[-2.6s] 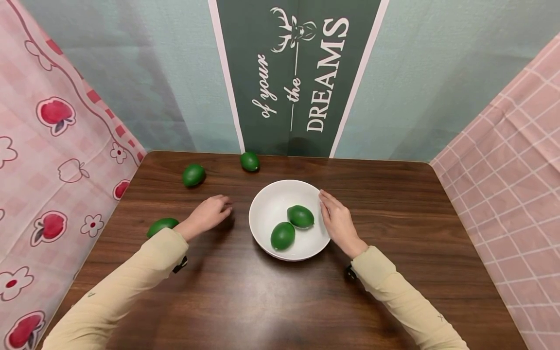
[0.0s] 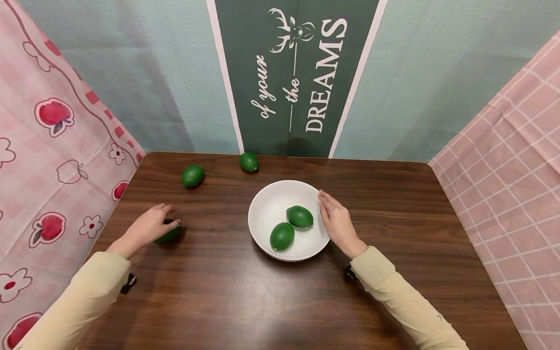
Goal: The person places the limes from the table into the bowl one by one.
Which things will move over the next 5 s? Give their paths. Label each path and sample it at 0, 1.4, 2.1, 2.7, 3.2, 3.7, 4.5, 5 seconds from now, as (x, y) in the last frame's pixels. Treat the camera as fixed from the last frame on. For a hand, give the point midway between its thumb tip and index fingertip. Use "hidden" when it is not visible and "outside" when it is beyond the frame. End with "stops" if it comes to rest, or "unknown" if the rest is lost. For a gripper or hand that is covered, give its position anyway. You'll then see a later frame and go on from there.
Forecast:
green lime: (167, 232) (170, 228) (174, 228) (181, 224) (189, 219) (199, 214) (215, 206) (225, 205)
left hand: (180, 217) (176, 228) (179, 228) (187, 223) (195, 219) (204, 216) (222, 208) (232, 207)

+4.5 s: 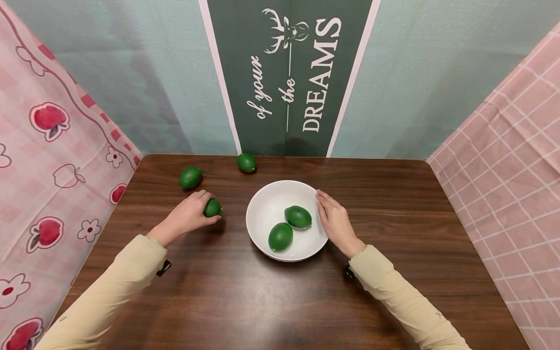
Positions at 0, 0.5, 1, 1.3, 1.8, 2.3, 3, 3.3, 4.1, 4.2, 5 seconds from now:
green lime: (211, 208) (220, 207) (228, 206) (232, 207) (242, 204) (252, 203) (263, 205) (267, 207) (277, 214) stops
left hand: (219, 209) (230, 208) (238, 208) (243, 208) (253, 206) (263, 206) (275, 208) (279, 209) (288, 216) (288, 217) (282, 206)

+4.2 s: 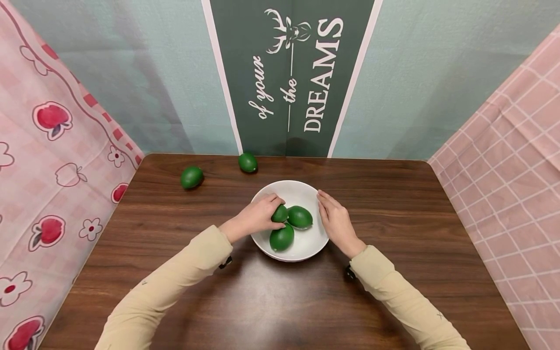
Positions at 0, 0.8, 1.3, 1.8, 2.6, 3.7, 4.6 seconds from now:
left hand: (289, 217) (283, 206) (275, 197) (265, 191) (248, 182) (230, 175) (218, 169)

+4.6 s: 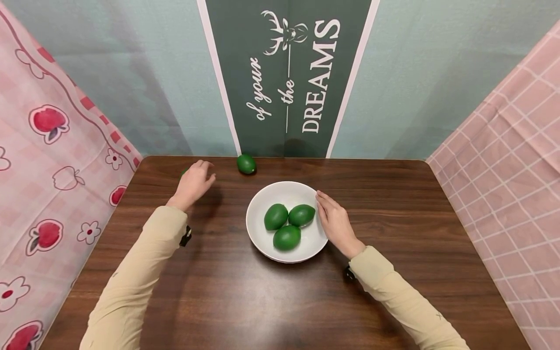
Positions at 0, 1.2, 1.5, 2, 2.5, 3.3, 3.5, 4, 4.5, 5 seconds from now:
green lime: (186, 175) (194, 175) (196, 175) (193, 174) (193, 174) (195, 178) (195, 179) (199, 178) (203, 178) (206, 177)
left hand: (216, 171) (206, 168) (204, 168) (199, 168) (197, 171) (198, 176) (198, 177) (204, 176) (208, 174) (211, 175)

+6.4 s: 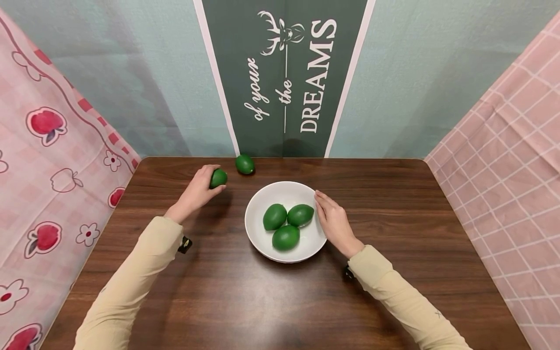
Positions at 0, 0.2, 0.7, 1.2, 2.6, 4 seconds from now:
green lime: (218, 179) (220, 179) (227, 181) (232, 185) (251, 200) (266, 218)
left hand: (225, 176) (228, 177) (236, 179) (243, 183) (263, 200) (277, 219)

